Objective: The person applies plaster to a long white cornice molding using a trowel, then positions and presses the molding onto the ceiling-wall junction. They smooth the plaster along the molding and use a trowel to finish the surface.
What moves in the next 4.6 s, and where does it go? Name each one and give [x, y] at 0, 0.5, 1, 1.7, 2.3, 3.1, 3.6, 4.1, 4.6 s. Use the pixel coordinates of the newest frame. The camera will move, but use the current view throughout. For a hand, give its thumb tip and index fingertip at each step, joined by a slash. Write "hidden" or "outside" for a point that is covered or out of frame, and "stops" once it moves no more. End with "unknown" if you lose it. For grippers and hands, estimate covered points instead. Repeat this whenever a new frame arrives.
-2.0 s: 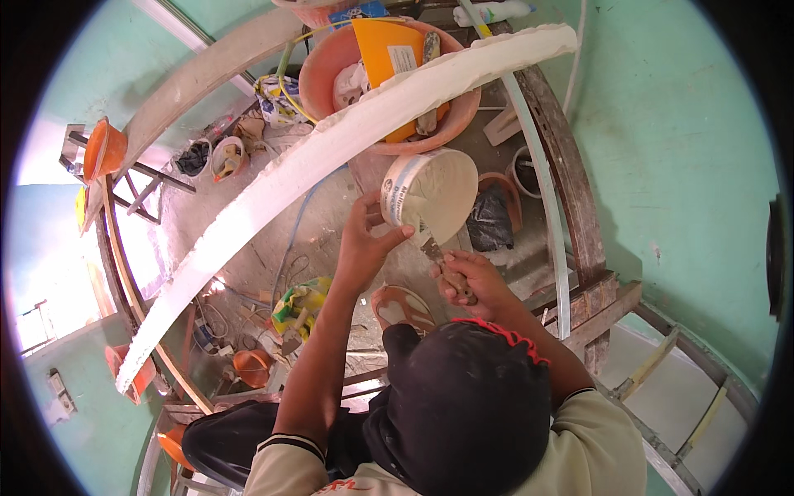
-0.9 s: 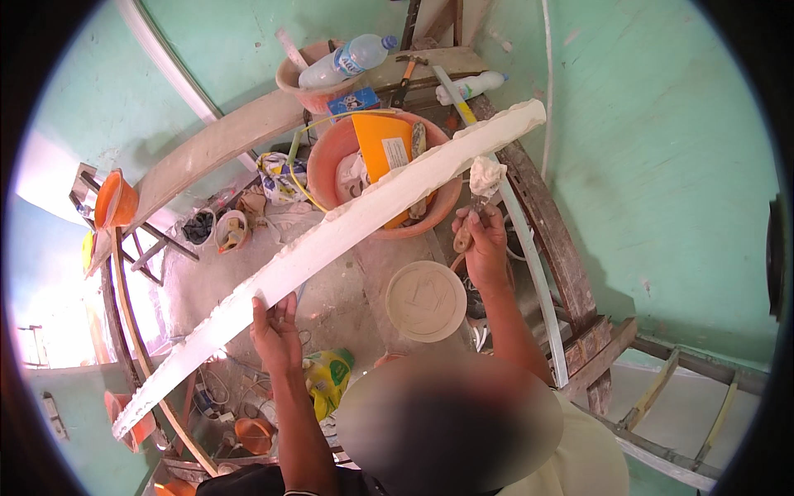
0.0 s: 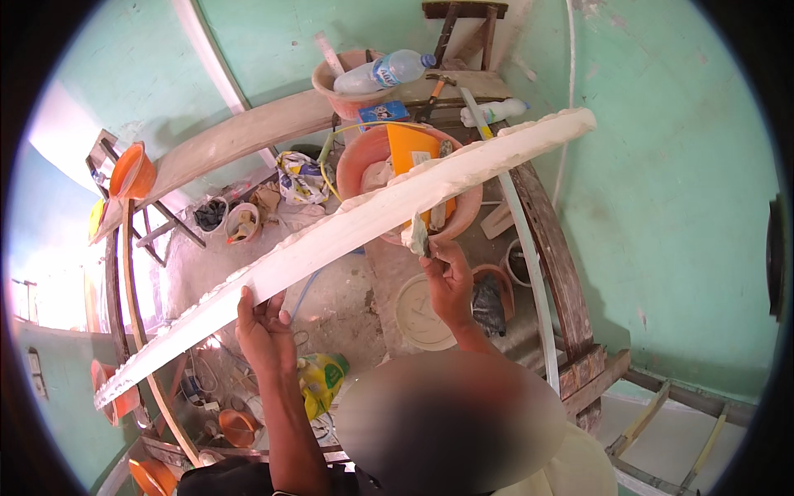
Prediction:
long white cornice molding: [329, 239] [316, 246] [301, 257] [289, 264] [281, 269] [302, 262] [309, 259] [313, 249] [313, 249]
wooden-handled putty trowel: [424, 247] [422, 233] [407, 239] [357, 250] [321, 277] [384, 322] [470, 302] [456, 310] [428, 318]
small white plaster tub: [428, 314] [428, 314] [428, 314] [428, 314] [428, 314] [428, 314] [428, 314] [428, 314] [433, 288]
left hand: [243, 290]/[252, 281] [243, 289]/[252, 282] [243, 289]/[253, 283] [247, 287]/[262, 282] [253, 283]/[263, 274] [267, 280]/[274, 270] [270, 287]/[280, 278] [398, 312]/[390, 308] [409, 312]/[396, 299]
right hand: [428, 260]/[435, 245] [415, 252]/[426, 241] [391, 270]/[405, 253] [348, 283]/[361, 269] [330, 307]/[329, 295] [396, 331]/[392, 328] [477, 302]/[471, 301] [469, 322]/[467, 311] [446, 339]/[440, 321]

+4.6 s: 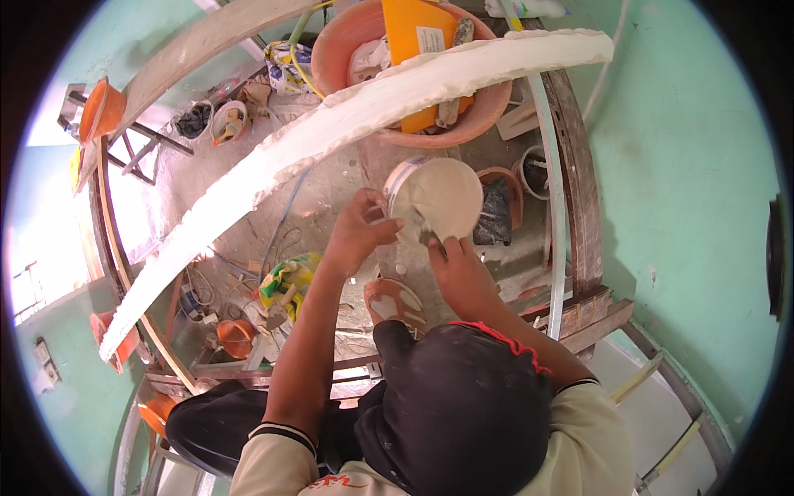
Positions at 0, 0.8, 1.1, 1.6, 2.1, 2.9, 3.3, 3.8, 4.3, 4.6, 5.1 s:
long white cornice molding: [304, 141] [304, 141] [304, 141] [304, 141] [304, 141] [262, 185] [249, 193] [241, 198] [231, 208] [224, 213] [212, 223]
wooden-handled putty trowel: [427, 233] [480, 209] [452, 247] [482, 237] [396, 219] [302, 200] [288, 205] [269, 207] [237, 252] [234, 249] [229, 245]
small white plaster tub: [434, 200] [452, 190] [469, 200] [445, 210] [440, 222] stops
left hand: [403, 226]/[389, 208] [416, 239]/[399, 210] [448, 245]/[445, 216] [427, 232]/[409, 220] [321, 306]/[323, 289] [136, 332]/[142, 306] stops
right hand: [445, 260]/[440, 238] [482, 234]/[484, 209] [461, 257]/[452, 247] [492, 243]/[481, 230] [415, 240]/[397, 217] [289, 210]/[298, 203] [281, 222]/[290, 213] [260, 226]/[273, 217] [240, 264]/[246, 256] [232, 260]/[230, 254] [229, 257]/[228, 256]

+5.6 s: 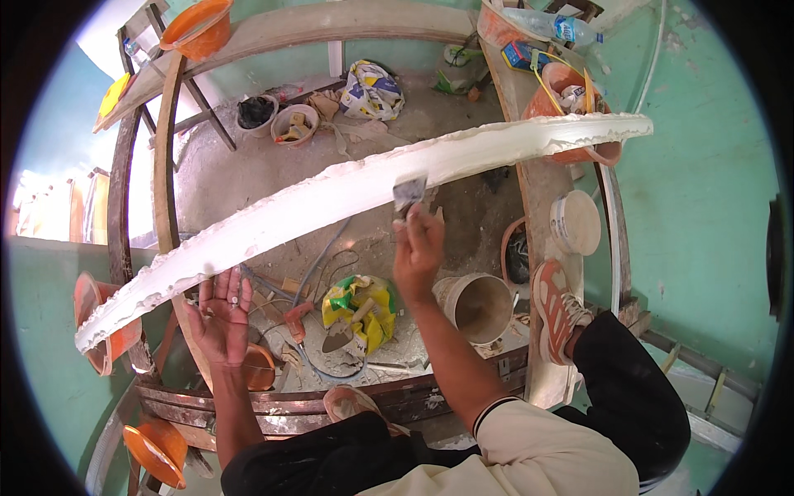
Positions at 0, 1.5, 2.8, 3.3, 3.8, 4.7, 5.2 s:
long white cornice molding: [347, 188] [554, 131] [554, 131] [554, 131] [554, 131] [554, 131] [311, 209]
wooden-handled putty trowel: [408, 206] [588, 228] [584, 228] [585, 229] [598, 244] [541, 246] [408, 230]
small white plaster tub: [576, 223] [583, 219] [585, 206] [604, 198] [606, 207] [577, 227] [577, 227]
left hand: [180, 305]/[210, 264] [570, 222]/[552, 208] [565, 227]/[560, 189] [585, 226]/[582, 185] [588, 229]/[581, 197] [373, 316]/[374, 298] [185, 324]/[182, 288]
right hand: [403, 230]/[412, 207] [595, 248]/[593, 234] [585, 244]/[584, 229] [588, 236]/[586, 228] [601, 238]/[593, 236] [567, 262]/[539, 248] [393, 244]/[405, 224]

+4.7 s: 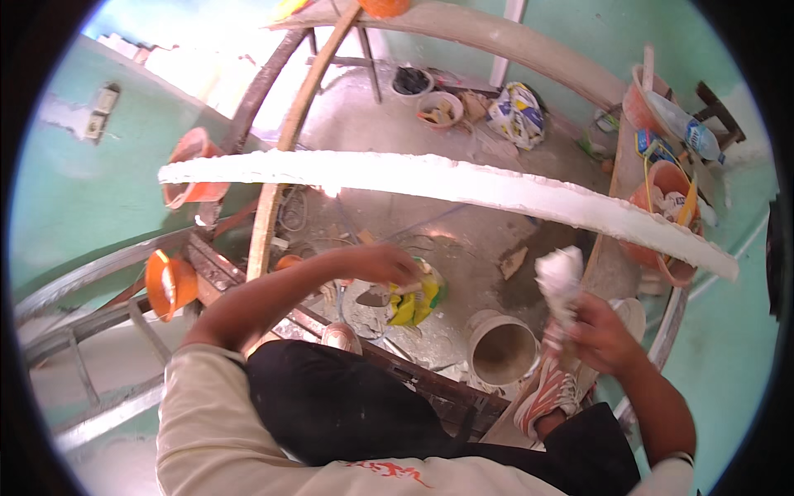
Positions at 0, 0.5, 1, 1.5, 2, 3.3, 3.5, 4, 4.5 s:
long white cornice molding: [453, 181] [420, 180] [398, 174] [388, 171] [374, 171] [352, 165] [358, 167] [366, 167] [359, 169]
wooden-handled putty trowel: [560, 304] [472, 234] [448, 220] [430, 207] [399, 210] [368, 207] [379, 225] [401, 199] [347, 209]
left hand: [408, 282]/[419, 272] [269, 200]/[284, 176] [265, 198]/[281, 171] stops
right hand: [571, 329]/[558, 306] [457, 238]/[474, 229] [432, 228]/[446, 226] [410, 210]/[429, 212] [387, 216]/[407, 214] [357, 218]/[361, 215] [375, 235]/[376, 235] [385, 215]/[395, 197] [346, 225]/[339, 206]

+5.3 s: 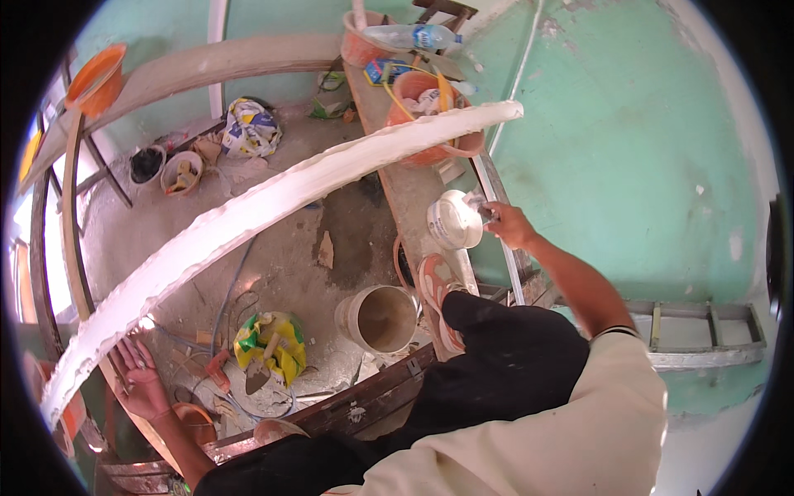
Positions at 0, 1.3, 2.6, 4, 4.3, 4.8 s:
long white cornice molding: [261, 207] [330, 172] [271, 206] [607, 66] [728, 101] [722, 164]
wooden-handled putty trowel: [481, 210] [439, 244] hidden hidden hidden hidden
left hand: [114, 375]/[112, 342] [329, 294]/[317, 288] [84, 421]/[67, 387] unknown
right hand: [483, 230]/[480, 209] [483, 258]/[464, 274] [463, 134]/[424, 124] [698, 146]/[658, 120] [746, 204]/[720, 174] [760, 227]/[743, 205]

